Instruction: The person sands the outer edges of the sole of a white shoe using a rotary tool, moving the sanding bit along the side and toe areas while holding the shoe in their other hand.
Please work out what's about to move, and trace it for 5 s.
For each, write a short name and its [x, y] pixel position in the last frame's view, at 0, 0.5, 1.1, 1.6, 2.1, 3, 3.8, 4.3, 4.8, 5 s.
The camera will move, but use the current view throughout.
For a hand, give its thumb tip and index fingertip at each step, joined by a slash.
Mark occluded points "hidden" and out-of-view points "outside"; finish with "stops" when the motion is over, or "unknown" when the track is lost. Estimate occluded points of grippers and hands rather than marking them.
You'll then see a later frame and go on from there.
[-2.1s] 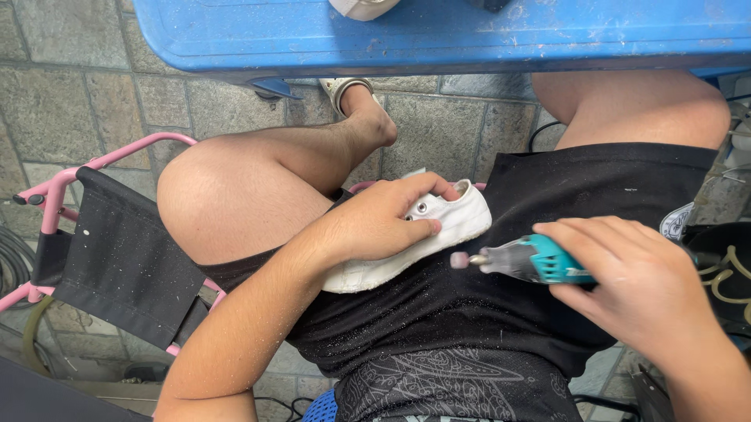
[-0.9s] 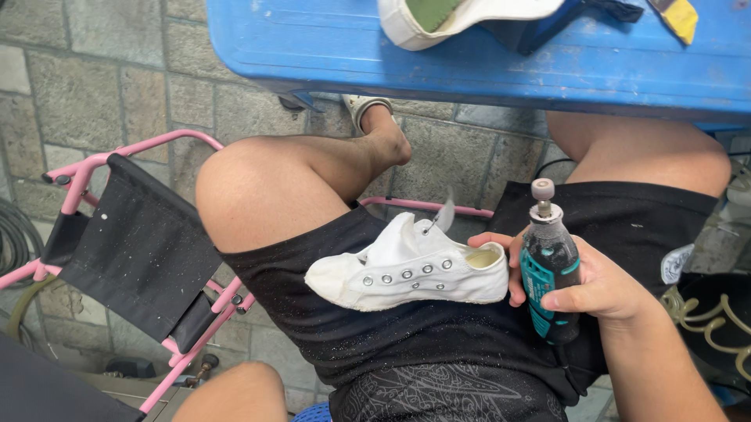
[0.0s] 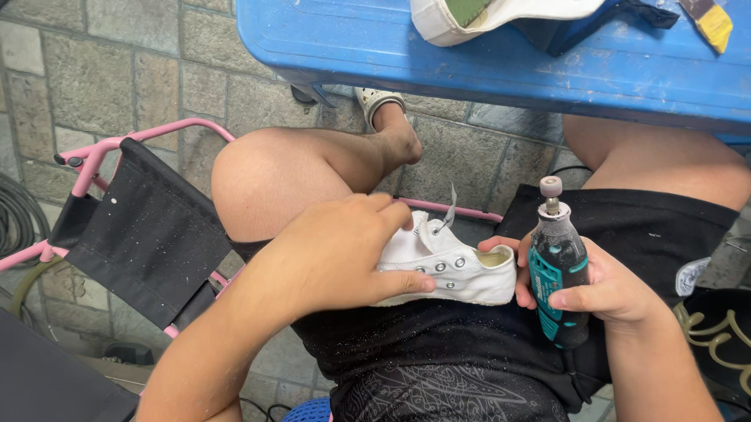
white canvas shoe with paper tag: [428, 264] [460, 266] [459, 265] [455, 253] [487, 246] [481, 249] [480, 249] stops
teal and black rotary tool: [559, 270] [597, 259] [628, 263] [610, 289] [618, 315] [601, 280] [590, 280] [598, 278] [591, 283] [587, 284]
left hand: [439, 286]/[405, 228] [464, 274]/[446, 264] [467, 266]/[462, 240] [467, 284]/[506, 240] [491, 248]/[526, 230] [476, 252]/[513, 225] [479, 254]/[520, 231] [476, 257]/[513, 234] [443, 313]/[505, 241] [434, 310]/[492, 237]
right hand: [561, 302]/[522, 262] [584, 288]/[560, 241] [587, 296]/[604, 252] [571, 325]/[587, 253] [590, 349]/[604, 273] [577, 310]/[587, 245] [560, 306]/[570, 246] [572, 306]/[584, 245] [563, 310]/[573, 248] [559, 310]/[567, 248]

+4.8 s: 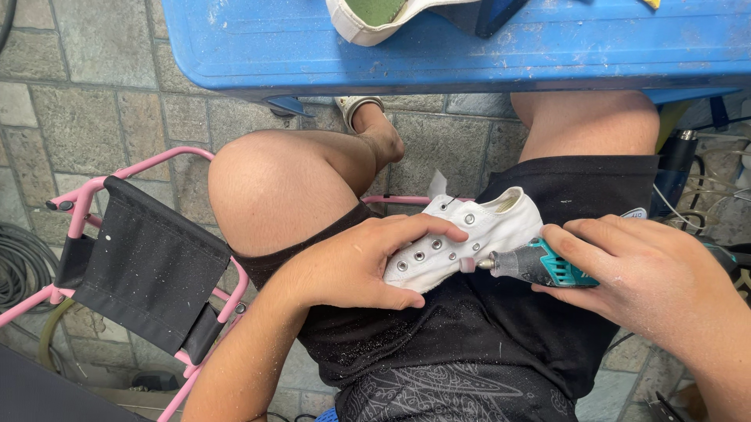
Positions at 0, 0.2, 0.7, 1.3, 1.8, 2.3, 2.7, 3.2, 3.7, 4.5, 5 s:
teal and black rotary tool: [573, 264] [567, 265] [568, 268] [563, 269] [554, 270] [534, 274] [523, 277] [523, 278] [521, 279] [534, 275] [551, 273]
left hand: [419, 310]/[470, 233] [411, 308]/[461, 229] [414, 308]/[465, 224] [415, 308]/[468, 224] [414, 308]/[468, 223] [407, 262]/[460, 222] [435, 251]/[467, 223] [435, 247]/[468, 220] stops
right hand: [549, 294]/[551, 230] [543, 294]/[543, 231] [546, 299]/[543, 233] [538, 298]/[534, 235] [534, 301]/[525, 236] [520, 308]/[506, 247] [513, 314]/[498, 252] [510, 314]/[497, 251] [511, 315]/[496, 252] [517, 308]/[506, 247] [536, 303]/[526, 243]

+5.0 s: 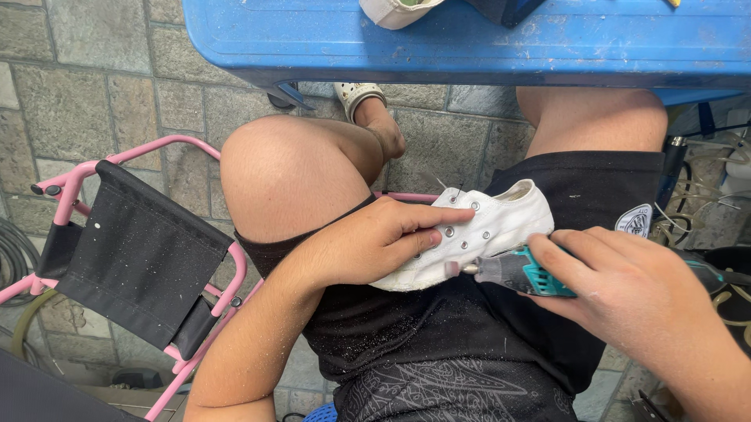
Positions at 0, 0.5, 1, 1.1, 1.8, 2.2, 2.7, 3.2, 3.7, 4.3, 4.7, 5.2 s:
white canvas shoe with paper tag: [459, 237] [458, 235] [461, 235] [461, 236] [461, 238] [460, 236] [461, 240] [474, 224] [487, 218] [474, 213] stops
teal and black rotary tool: [559, 271] [564, 279] [589, 267] [585, 265] [576, 266] [569, 269] [586, 272] [575, 287] [570, 284] [555, 272] [561, 271] [554, 270]
left hand: [441, 239]/[476, 214] [440, 238]/[475, 213] [440, 238]/[473, 214] [445, 238]/[479, 213] [439, 241]/[472, 218] [444, 238]/[474, 214] [438, 247]/[461, 198] [427, 274]/[435, 217] [443, 282]/[458, 221] [459, 277]/[459, 218] [450, 274]/[458, 218] [458, 276]/[462, 220]
right hand: [542, 301]/[535, 240] [549, 304]/[543, 241] [576, 291]/[574, 233] [574, 288]/[572, 232] [565, 295]/[559, 234] [556, 300]/[549, 237] [573, 293]/[570, 236] [547, 313]/[554, 248] [549, 313]/[553, 245] [533, 302]/[536, 237] [541, 300]/[540, 235] [540, 299]/[535, 235]

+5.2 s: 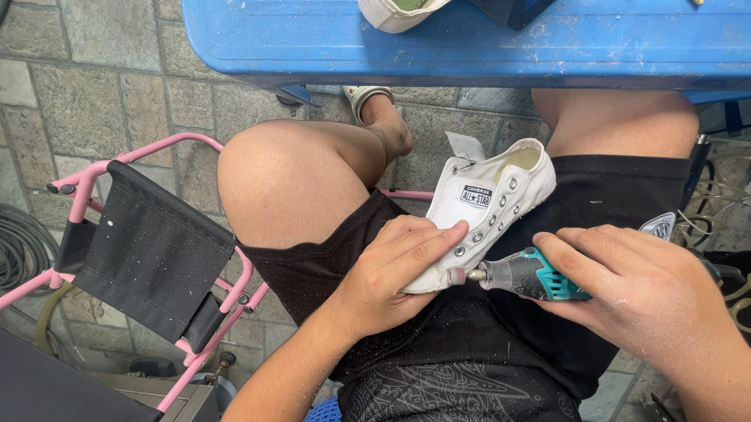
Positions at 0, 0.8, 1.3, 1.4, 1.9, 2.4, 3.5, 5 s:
white canvas shoe with paper tag: [481, 219] [482, 218] [482, 217] [482, 217] [481, 219] [480, 221] [493, 239] [492, 297]
teal and black rotary tool: [563, 277] [559, 278] [567, 277] [558, 280] [561, 279] [564, 281] [661, 290] [603, 246]
left hand: [462, 282]/[466, 226] [462, 284]/[462, 221] [460, 283]/[462, 220] [463, 285]/[460, 220] [460, 285]/[460, 219] [458, 284]/[460, 220] [427, 303]/[429, 224] [494, 334]/[477, 270]
right hand: [548, 306]/[543, 240] [546, 311]/[541, 240] [552, 308]/[549, 240] [547, 311]/[539, 240] [553, 309]/[544, 242] [553, 310]/[545, 242] [596, 308]/[621, 249] [556, 260]/[574, 224]

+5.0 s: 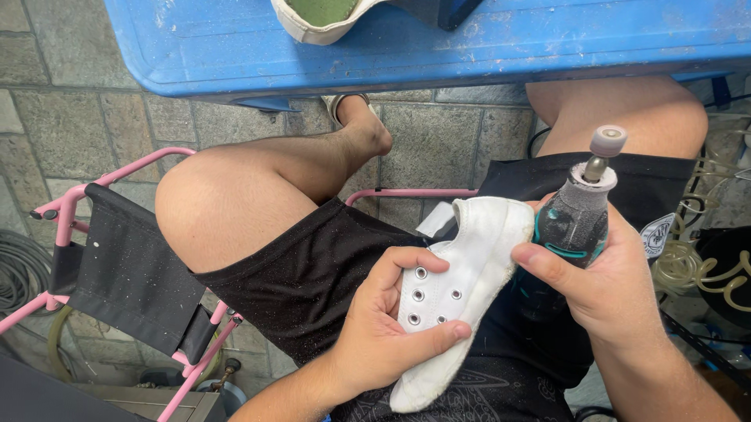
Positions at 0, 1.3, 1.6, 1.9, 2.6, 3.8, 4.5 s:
white canvas shoe with paper tag: [460, 293] [437, 288] stops
teal and black rotary tool: [569, 234] [600, 288] [581, 278] [576, 278] [578, 280] [582, 276] [573, 278]
left hand: [460, 331]/[443, 268] [444, 300]/[460, 262] [446, 289]/[456, 255] [446, 290]/[455, 258] [447, 286]/[456, 255] stops
right hand: [523, 252]/[541, 214] [588, 311]/[566, 250] [563, 302]/[543, 251] [559, 304]/[538, 248] [563, 308]/[538, 250] [564, 304]/[547, 249] [558, 302]/[540, 252]

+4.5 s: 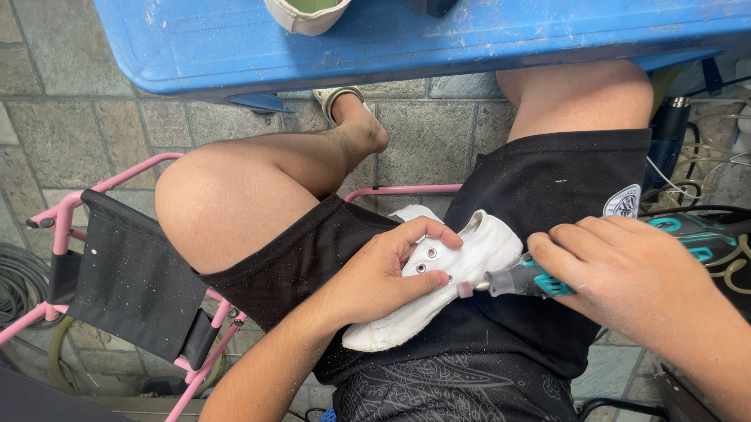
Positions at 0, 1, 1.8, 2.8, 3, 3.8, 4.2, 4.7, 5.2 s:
white canvas shoe with paper tag: [438, 279] [438, 284] [437, 282] [439, 283] [439, 283] [474, 230] [453, 222] [428, 227] [436, 218]
teal and black rotary tool: [575, 268] [606, 261] [605, 261] [599, 264] [606, 259] [666, 282] [645, 261] [575, 242] [581, 215]
left hand: [449, 282]/[458, 247] [448, 289]/[471, 235] [447, 289]/[469, 234] [449, 288]/[471, 234] [447, 289]/[472, 236] [473, 272]/[522, 207] [430, 268]/[463, 223] [424, 265]/[382, 239] [380, 261]/[351, 229]
right hand: [561, 293]/[540, 243] [597, 288]/[571, 228] [590, 287]/[569, 230] [577, 288]/[558, 238] [586, 284]/[572, 230] [600, 292]/[629, 238] [606, 295]/[600, 235] [600, 270]/[525, 231] [610, 222]/[546, 197]

